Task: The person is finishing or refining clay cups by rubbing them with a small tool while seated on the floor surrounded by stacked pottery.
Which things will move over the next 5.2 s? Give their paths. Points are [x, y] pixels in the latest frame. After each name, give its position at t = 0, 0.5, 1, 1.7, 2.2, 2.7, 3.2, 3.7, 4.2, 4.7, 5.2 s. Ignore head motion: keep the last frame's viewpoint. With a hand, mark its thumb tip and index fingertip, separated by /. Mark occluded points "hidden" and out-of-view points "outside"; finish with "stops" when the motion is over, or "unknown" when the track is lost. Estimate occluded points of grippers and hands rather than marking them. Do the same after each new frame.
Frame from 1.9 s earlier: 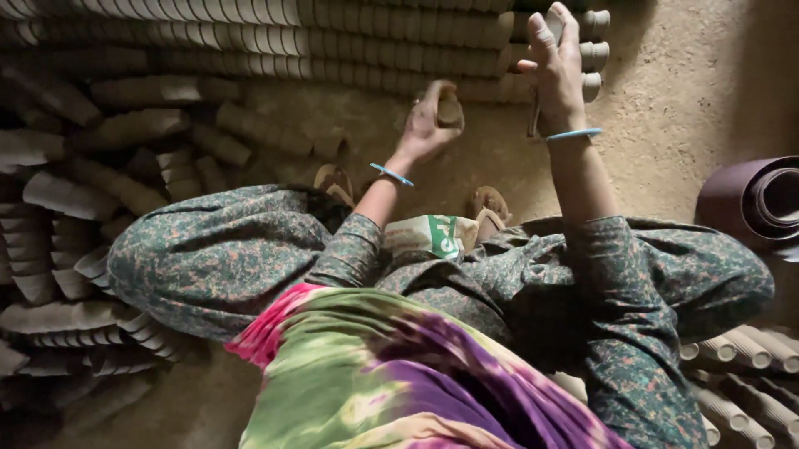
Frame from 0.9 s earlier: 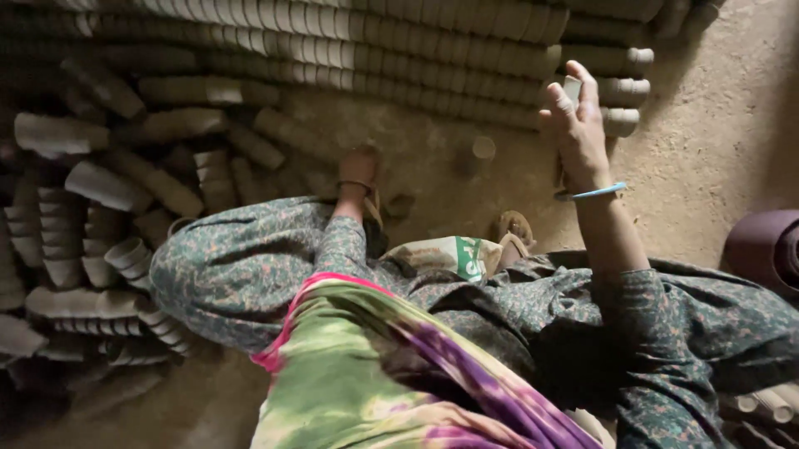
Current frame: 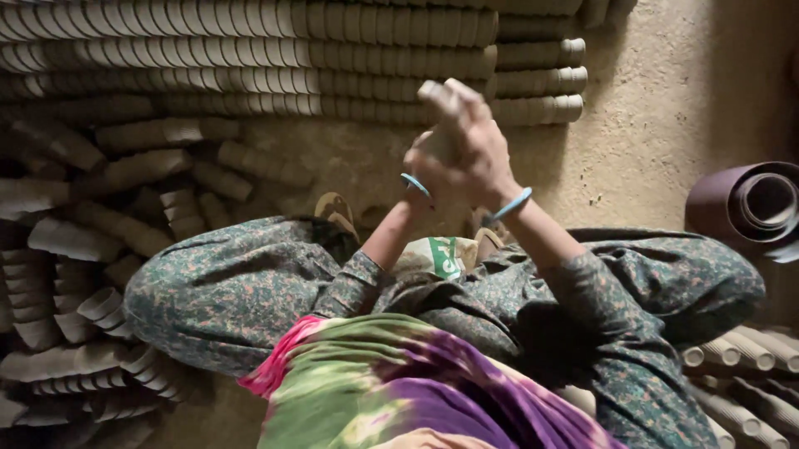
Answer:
piece of sandpaper: [447, 131] [450, 184] [483, 120] [480, 172] [474, 121] [439, 136] [473, 104] [476, 164] [446, 185] [472, 130] [441, 163]
small clay cup: [433, 147] [437, 132] [440, 119] [457, 161] [451, 153] [451, 153] [451, 154] [457, 160] [438, 111] [453, 140] [452, 147]
left hand: [489, 164]/[474, 128] [423, 95]/[430, 107] [419, 92]/[446, 100] [455, 131]/[445, 159] [450, 121]/[464, 135] [438, 113]/[454, 122] [457, 141]/[463, 148] [471, 141]/[468, 146] [447, 118]/[435, 96] [457, 115]/[475, 112] [466, 151]/[446, 120]
right hand: [416, 153]/[431, 91] [470, 106]/[439, 119] [452, 140]/[500, 67] [469, 89]/[448, 96] [454, 101]/[480, 53] [413, 142]/[461, 68] [456, 88]/[485, 46] [480, 74]/[473, 54] [466, 110]/[433, 109] [449, 136]/[491, 78] [412, 182]/[443, 100]

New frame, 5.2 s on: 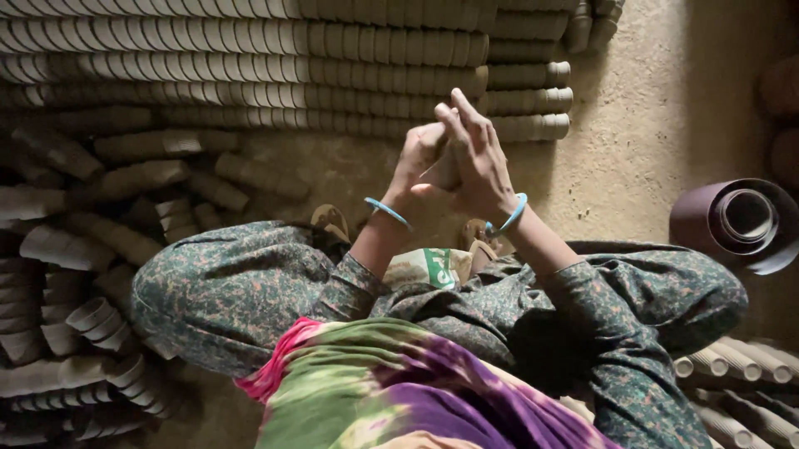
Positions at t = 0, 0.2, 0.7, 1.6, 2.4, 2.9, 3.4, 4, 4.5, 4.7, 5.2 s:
piece of sandpaper: [443, 168] [475, 123] [451, 129] [459, 104] [452, 112] [501, 164] [485, 183] [491, 167] [610, 100] [618, 83] [598, 70]
stack of nested clay cups: hidden hidden hidden hidden hidden [440, 156] [443, 163] [440, 154] [590, 56] [596, 44] [564, 37]
small clay cup: [454, 153] [454, 157] [450, 158] [442, 161] [435, 156] [442, 110] hidden hidden hidden hidden hidden
left hand: [467, 156]/[448, 126] [468, 147]/[468, 155] [437, 127]/[449, 134] [437, 134]/[448, 143] [439, 121]/[455, 115] [447, 105]/[440, 77] [457, 159]/[460, 133] [416, 193]/[409, 174] [538, 77]/[554, 44] [550, 51]/[552, 42] [528, 49]/[524, 49]
right hand: [415, 187]/[447, 107] [454, 120]/[475, 78] [425, 137]/[463, 64] [438, 115]/[439, 89] [427, 113]/[457, 61] [486, 103]/[487, 105] [478, 133]/[471, 136] [480, 125]/[465, 121] [657, 45]/[631, 55] [669, 28]/[644, 35] [646, 20]/[618, 25]

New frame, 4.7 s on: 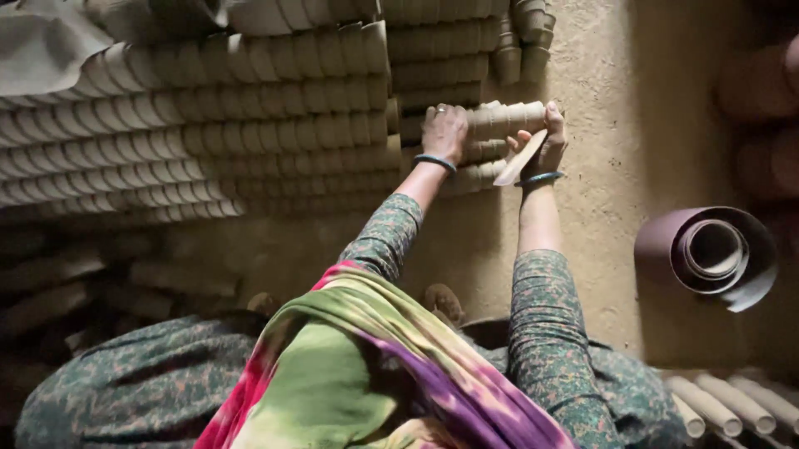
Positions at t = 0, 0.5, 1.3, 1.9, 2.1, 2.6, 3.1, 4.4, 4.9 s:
piece of sandpaper: [521, 158] [507, 138] [503, 133] [496, 138] [487, 139] [511, 141] [560, 123] [344, 247] [315, 244]
stack of nested clay cups: [493, 121] [469, 108] [467, 104] [462, 111] [461, 107] [458, 104] hidden hidden hidden
left hand: [457, 124]/[459, 115] [443, 117]/[440, 115] [441, 108]/[442, 101] [441, 115]/[438, 101] [454, 119]/[453, 100] [370, 185]/[380, 166] [199, 191]/[193, 188] [320, 235]/[252, 206] [310, 247]/[268, 221]
right hand: [555, 106]/[537, 109] [540, 91]/[520, 91] [541, 93]/[522, 88] [526, 92]/[505, 90] [516, 91]/[503, 87] [533, 94]/[501, 80] [562, 118]/[497, 100] [332, 255]/[330, 215] [301, 256]/[310, 224]

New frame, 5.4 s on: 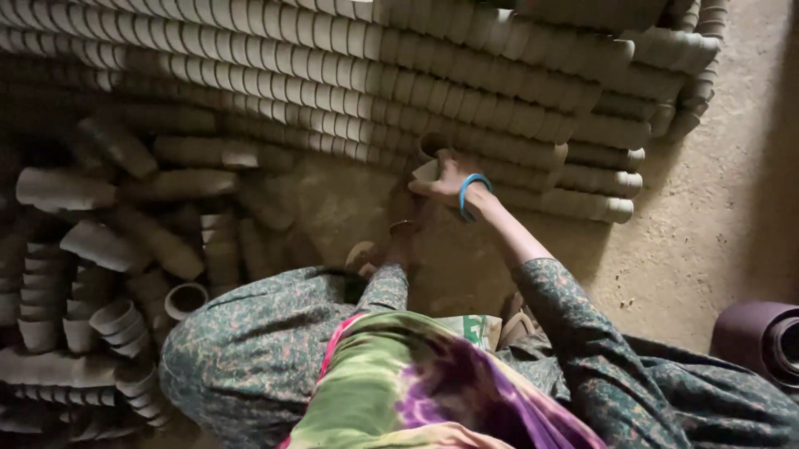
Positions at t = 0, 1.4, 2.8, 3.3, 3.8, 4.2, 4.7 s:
piece of sandpaper: [427, 173] [528, 236] [523, 238] stops
stack of nested clay cups: [418, 168] [431, 168] [419, 159] [411, 155] [429, 163] stops
left hand: [428, 194]/[398, 147] [435, 169]/[428, 151] [420, 158]/[414, 130] [412, 159]/[404, 132] [428, 164]/[426, 145] [429, 165]/[420, 139] [429, 165]/[420, 125]
right hand: [414, 188]/[440, 155] [528, 195]/[515, 184] [531, 194]/[503, 182] stops

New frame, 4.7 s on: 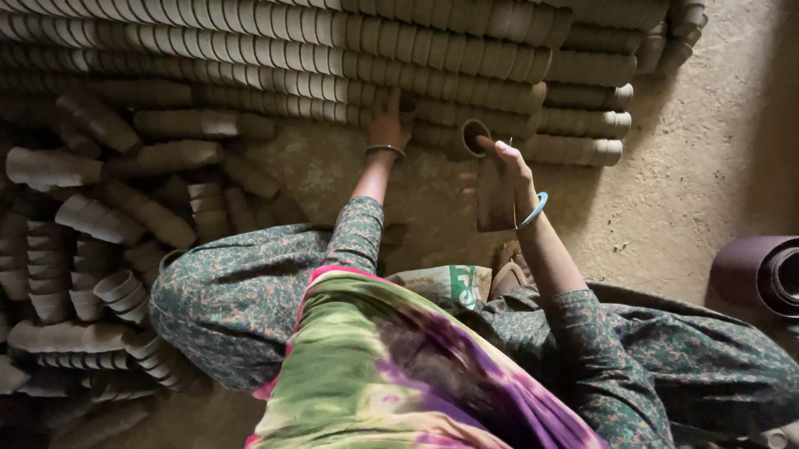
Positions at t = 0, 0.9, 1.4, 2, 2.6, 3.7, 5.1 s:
piece of sandpaper: [494, 195] [483, 190] [515, 190] [497, 181] [465, 184] [496, 131] [468, 137]
stack of nested clay cups: [399, 115] [383, 120] stops
small clay cup: [472, 138] [492, 161] [504, 176] [465, 184] hidden [475, 174] [448, 165]
left hand: [407, 128]/[394, 85] [482, 145]/[492, 143] [498, 147]/[502, 163] [483, 142]/[490, 152] [502, 176]/[511, 154] [476, 152]/[490, 160] [456, 129]/[471, 128]
right hand: [503, 144]/[474, 137] [461, 221]/[476, 143] [537, 113]/[502, 121] [475, 156]/[514, 97] [424, 198]/[436, 133] [464, 139]/[495, 83] [438, 145]/[502, 66]

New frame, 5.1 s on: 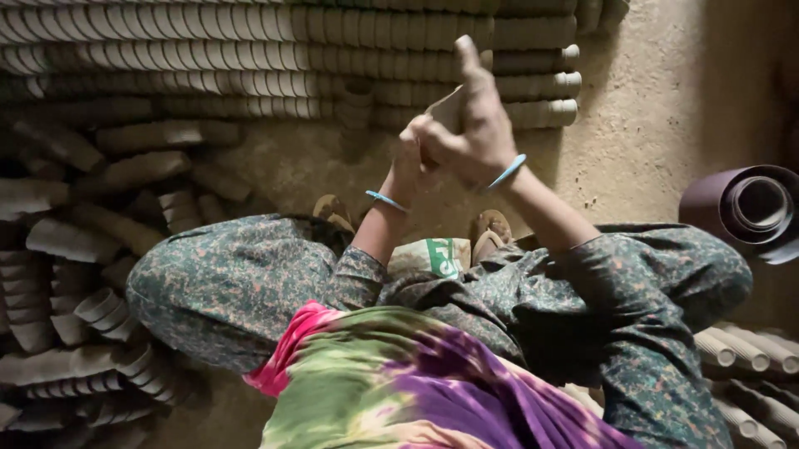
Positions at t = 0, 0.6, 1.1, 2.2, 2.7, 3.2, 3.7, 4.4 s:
piece of sandpaper: [447, 115] [476, 99] [473, 86] [472, 94] [453, 91] [485, 82] [462, 75] [488, 95]
small clay cup: [431, 150] [457, 158] [450, 147] [456, 158] [451, 149] [445, 138] [456, 145] [457, 139]
left hand: [434, 113]/[449, 110] [460, 134]/[462, 138] [445, 123]/[453, 128] [450, 125]/[458, 138] [448, 122]/[457, 129] [427, 105]/[446, 117] [444, 117]/[456, 123] [442, 109]/[463, 108]
right hand: [418, 126]/[473, 41] [456, 87]/[493, 51] [443, 84]/[489, 29] [447, 93]/[478, 46] [422, 96]/[469, 36] [463, 53]/[488, 38] [435, 78]/[473, 31] [465, 91]/[497, 27]

